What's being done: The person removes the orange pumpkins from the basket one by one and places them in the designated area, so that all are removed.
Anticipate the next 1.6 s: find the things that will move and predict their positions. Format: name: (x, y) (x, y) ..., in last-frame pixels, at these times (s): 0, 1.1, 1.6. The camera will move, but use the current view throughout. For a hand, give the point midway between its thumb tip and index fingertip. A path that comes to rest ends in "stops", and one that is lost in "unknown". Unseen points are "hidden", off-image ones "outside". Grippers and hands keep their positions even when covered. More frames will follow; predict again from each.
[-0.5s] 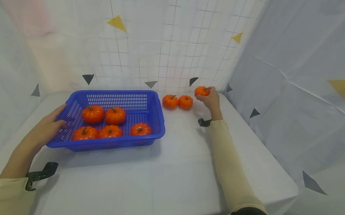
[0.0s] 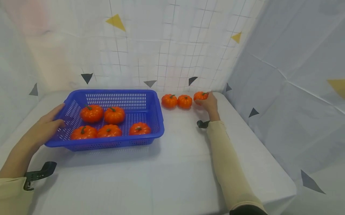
right hand: (206, 97) (203, 101) (203, 88)

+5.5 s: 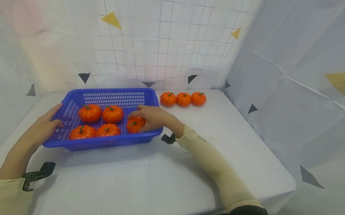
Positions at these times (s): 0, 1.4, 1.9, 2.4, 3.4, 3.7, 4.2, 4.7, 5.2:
small orange pumpkin: (136, 125) (145, 110) (153, 108) (161, 103) (172, 103) (171, 105) (173, 108) (173, 111) (172, 112)
right hand: (136, 126) (145, 109) (154, 108) (162, 103) (173, 103) (173, 105) (174, 107) (175, 110) (174, 110)

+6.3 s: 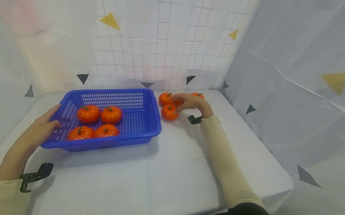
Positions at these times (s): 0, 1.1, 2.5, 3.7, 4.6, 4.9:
right hand: (176, 106) (159, 103) (130, 126) (120, 125) (114, 116) (110, 114)

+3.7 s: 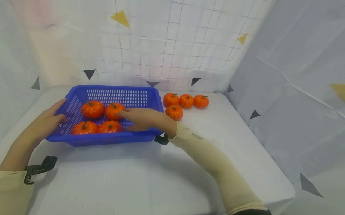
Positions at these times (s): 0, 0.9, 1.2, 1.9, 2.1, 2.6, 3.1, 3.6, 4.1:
right hand: (124, 124) (119, 114) (114, 111) (112, 125) (112, 127) (112, 129) (115, 129) (117, 128) (116, 122)

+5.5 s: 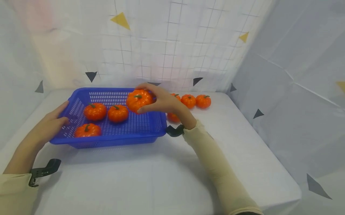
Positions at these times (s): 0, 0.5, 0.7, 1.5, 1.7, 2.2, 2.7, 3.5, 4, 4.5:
small orange pumpkin: (140, 102) (148, 100) (157, 99) (184, 104) (187, 103) (193, 106) (195, 109) (194, 112) stops
right hand: (139, 101) (150, 98) (158, 97) (188, 102) (191, 103) (197, 105) (199, 107) (198, 110) stops

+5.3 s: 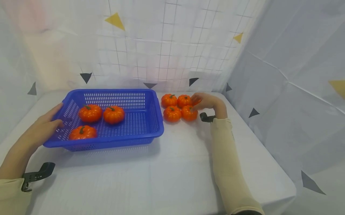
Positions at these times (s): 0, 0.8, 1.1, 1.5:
right hand: (194, 106) (172, 93) (152, 91) (138, 93)

